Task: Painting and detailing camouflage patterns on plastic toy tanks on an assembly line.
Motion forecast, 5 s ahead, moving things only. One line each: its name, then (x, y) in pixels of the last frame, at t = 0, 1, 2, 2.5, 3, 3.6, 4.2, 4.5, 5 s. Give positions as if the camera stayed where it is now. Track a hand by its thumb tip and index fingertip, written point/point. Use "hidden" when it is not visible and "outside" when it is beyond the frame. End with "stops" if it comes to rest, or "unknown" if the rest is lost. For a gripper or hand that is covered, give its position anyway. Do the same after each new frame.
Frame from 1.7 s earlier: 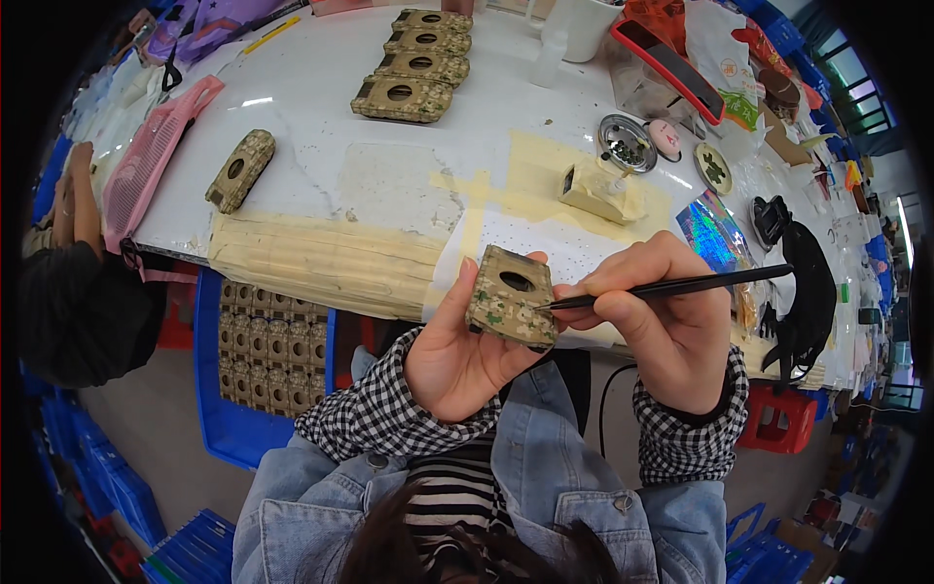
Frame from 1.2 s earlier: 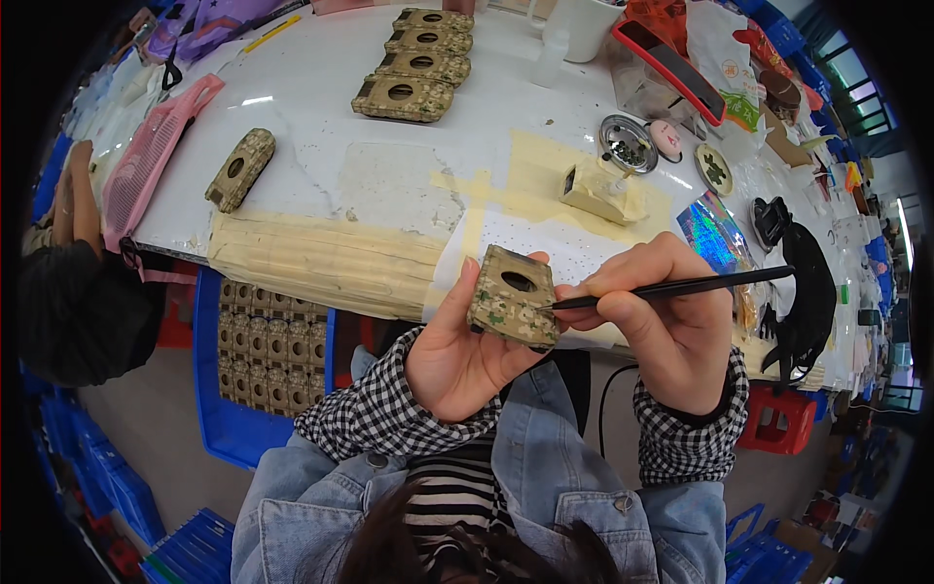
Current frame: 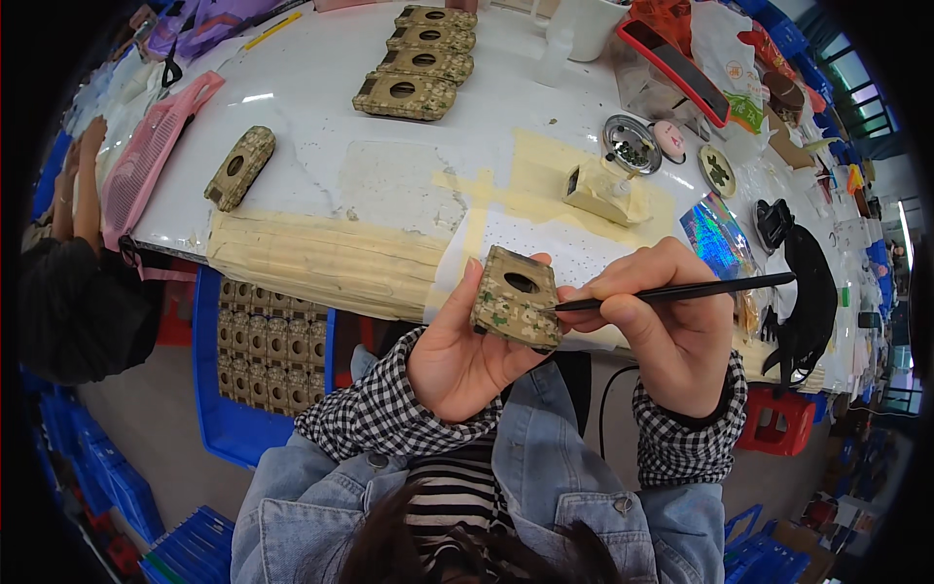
camouflage toy tank hull: (517, 299) (515, 296) (505, 286) (510, 293) (512, 296) (511, 296) (377, 303) (354, 293) (359, 290)
black tweezers: (676, 293) (702, 284) (664, 225) (728, 290) (655, 294) (655, 289) (666, 218) (679, 227) (703, 265)
thin wooden glue stick: (629, 178) (629, 178) (622, 168) (647, 221) (582, 290) (582, 287) (626, 166) (630, 184) (630, 184)
left hand: (459, 264)/(544, 256) (455, 262)/(541, 253) (467, 255)/(552, 254) (473, 260)/(562, 263) (473, 261)/(564, 266) (474, 262)/(564, 268) (334, 250)/(469, 210) (311, 249)/(437, 198) (314, 246)/(435, 197)
right hand: (607, 307)/(605, 292) (672, 281)/(654, 259) (635, 179)/(643, 175) (683, 242)/(685, 233) (609, 274)/(601, 272) (610, 268)/(602, 270) (641, 173)/(656, 175) (653, 168)/(667, 168) (697, 249)/(709, 190)

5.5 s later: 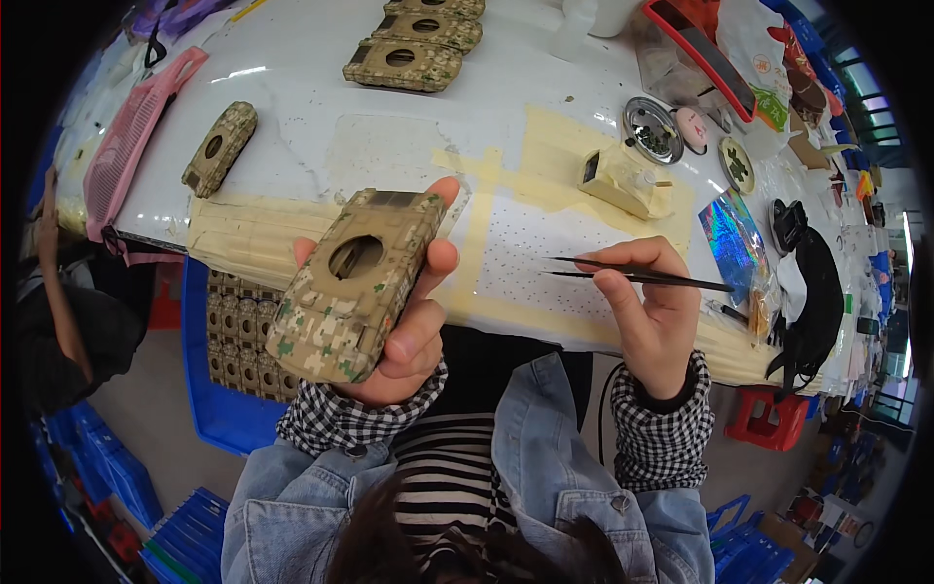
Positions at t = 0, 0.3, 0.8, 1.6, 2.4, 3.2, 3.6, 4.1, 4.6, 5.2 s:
camouflage toy tank hull: (355, 283) (361, 281) (363, 281) stops
black tweezers: (639, 274) (626, 263) (622, 260) (621, 259) (622, 258) (624, 259) (624, 257) (626, 260) (623, 258) (621, 271)
right hand: (598, 271)/(603, 261) (579, 258)/(587, 253) (578, 257)/(584, 255) (578, 255)/(584, 255) (580, 255)/(583, 255) (581, 253)/(588, 254) (580, 255)/(586, 249) (584, 255)/(590, 255) (579, 254)/(584, 254) (572, 264)/(580, 257)

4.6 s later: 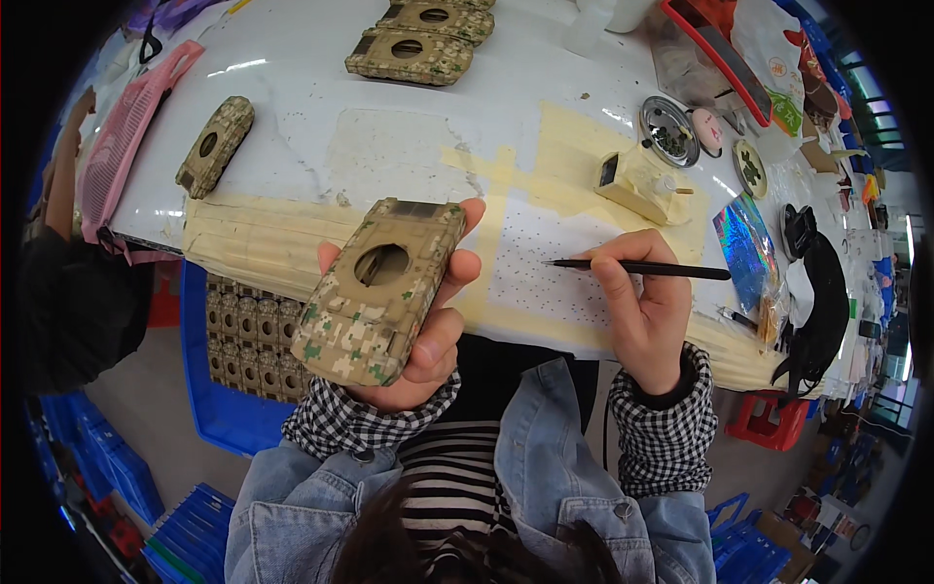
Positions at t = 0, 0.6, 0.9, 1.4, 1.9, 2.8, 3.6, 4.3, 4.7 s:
camouflage toy tank hull: (378, 291) (376, 291) (376, 290) (375, 290) (418, 301) (457, 340) (491, 357) (485, 380) (486, 378)
black tweezers: (641, 267) (638, 281) (641, 282) (637, 280) (648, 276) (647, 359) (636, 383) (714, 303) (710, 298)
left hand: (322, 244)/(468, 201) (322, 244)/(464, 203) (321, 244)/(465, 202) (319, 246)/(470, 205) (339, 237)/(464, 202) (368, 243)/(516, 240) (402, 282)/(519, 278) (395, 313)/(539, 296) (406, 318)/(542, 302)
right hand: (595, 262)/(600, 262) (587, 272)/(596, 265) (589, 272)/(598, 265) (586, 273)/(595, 266) (601, 267)/(607, 261) (581, 341)/(624, 312) (578, 351)/(624, 327) (698, 288)/(684, 284) unknown

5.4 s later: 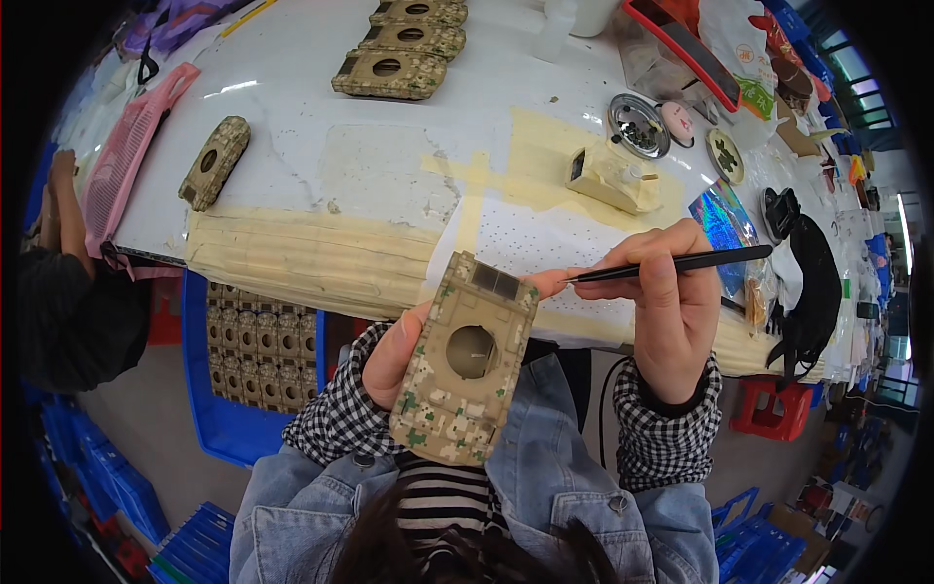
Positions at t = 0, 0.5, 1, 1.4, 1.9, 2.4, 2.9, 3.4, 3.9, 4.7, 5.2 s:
camouflage toy tank hull: (466, 359) (464, 357) (476, 305) (489, 306) (490, 306) (488, 308) (489, 308) (489, 307) (490, 305) (450, 305) (254, 198)
black tweezers: (670, 264) (668, 261) (694, 302) (677, 313) (668, 320) (663, 320) (661, 321) (660, 317) (658, 316) (718, 303) (768, 393)
left hand: (386, 307)/(513, 290) (385, 302)/(510, 285) (418, 240)/(535, 240) (437, 268)/(532, 261) (428, 266)/(522, 264) (433, 273)/(530, 271) (435, 267)/(528, 266) (434, 267)/(529, 267) (430, 264)/(525, 268) (355, 275)/(443, 213) (265, 217)/(214, 187)
right hand: (657, 253)/(639, 257) (653, 249)/(636, 253) (693, 298)/(658, 281) (615, 328)/(610, 299) (602, 333)/(595, 303) (606, 334)/(595, 303) (608, 334)/(592, 302) (604, 331)/(592, 300) (595, 328)/(591, 300) (740, 311)/(702, 268) (797, 349)/(779, 318)

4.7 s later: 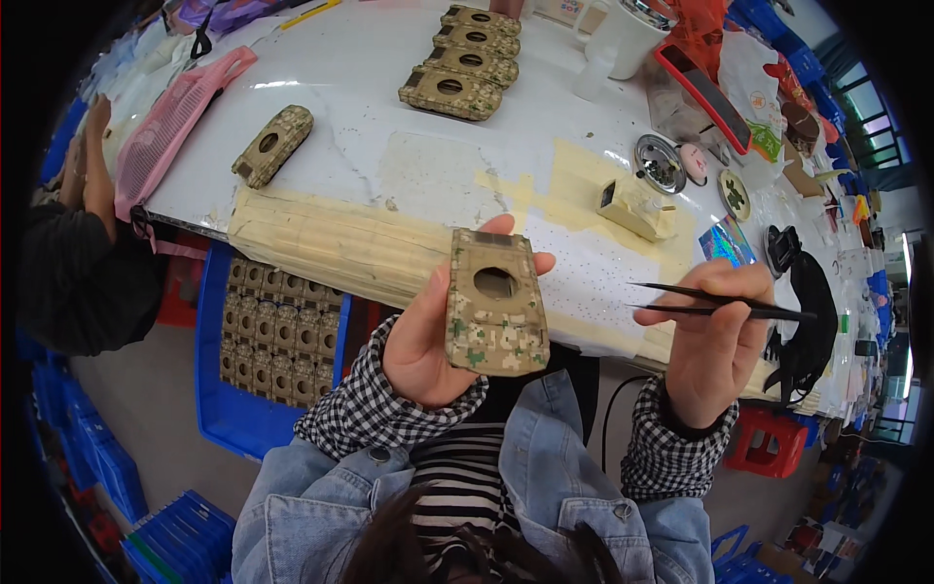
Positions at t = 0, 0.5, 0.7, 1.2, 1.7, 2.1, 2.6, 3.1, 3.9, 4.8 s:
camouflage toy tank hull: (496, 302) (318, 181) (308, 170) (306, 162) stops
black tweezers: (725, 305) (765, 407) (782, 400) (762, 367) (773, 364) (770, 357) (713, 436) (736, 405) (706, 375) (731, 490)
waffle snack in clear wrapper: (757, 329) (757, 329) (757, 329) (757, 329) (761, 323) (759, 319) (737, 381) (675, 422) (640, 407) (650, 545)
left hand: (423, 261)/(502, 220) (324, 202)/(277, 164) (310, 188)/(267, 166) (291, 200)/(239, 180) (505, 350)/(477, 287) (511, 357)/(497, 308) (601, 421)/(623, 336) (578, 434)/(600, 409) (568, 401)/(572, 390) (557, 537)/(566, 545)
right hand: (742, 309)/(713, 280) (792, 367)/(777, 340) (792, 365)/(790, 363) (745, 335)/(767, 349) (762, 335)/(768, 347) (754, 327)/(768, 342) (707, 402)/(743, 384) (647, 433)/(686, 419) (646, 404)/(650, 410) (657, 503)/(675, 498)

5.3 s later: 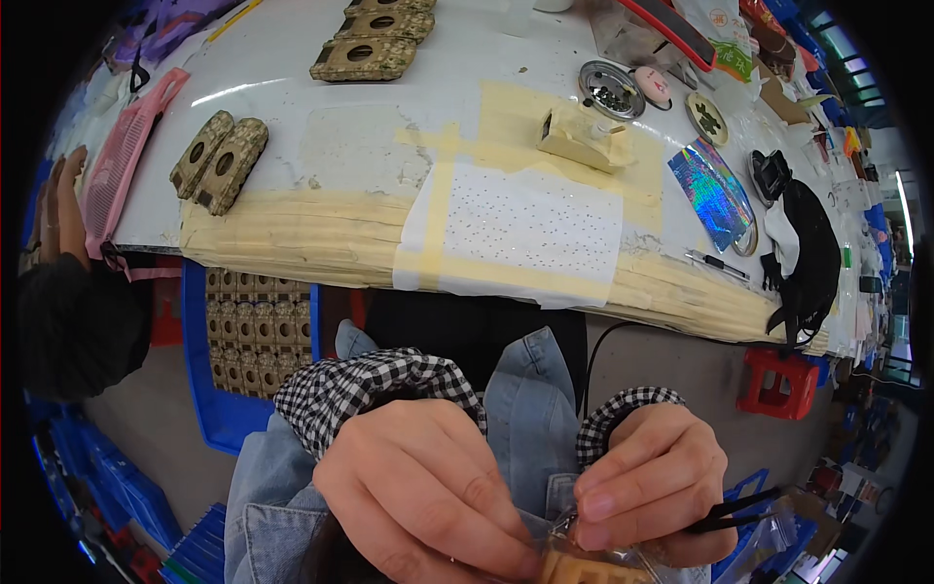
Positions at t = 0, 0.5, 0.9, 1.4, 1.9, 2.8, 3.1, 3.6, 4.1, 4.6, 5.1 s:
black tweezers: (722, 517) (733, 551) (726, 557) (708, 522) (721, 565) (481, 396) (470, 350) hidden hidden hidden hidden
waffle snack in clear wrapper: (595, 562) (571, 556) (571, 547) (545, 530) (548, 542) (433, 401) (416, 358) hidden hidden hidden hidden
left hand: (489, 577)/outside outside (496, 575)/outside (468, 518)/(480, 526) (470, 538)/(487, 550) (378, 404)/(383, 362) (357, 338)/(351, 324) (397, 237)/(392, 228) (407, 242)/(400, 232) (412, 248)/(405, 237) (412, 250)/(404, 237)
right hand: (618, 539)/(644, 526) outside/(645, 560) outside/(619, 581) (587, 541)/(616, 536) outside/(639, 569) (473, 408)/(471, 396) (454, 345)/(458, 341) (470, 274)/(471, 258) (429, 250)/(429, 231) (370, 282)/(366, 262) (377, 285)/(372, 262)

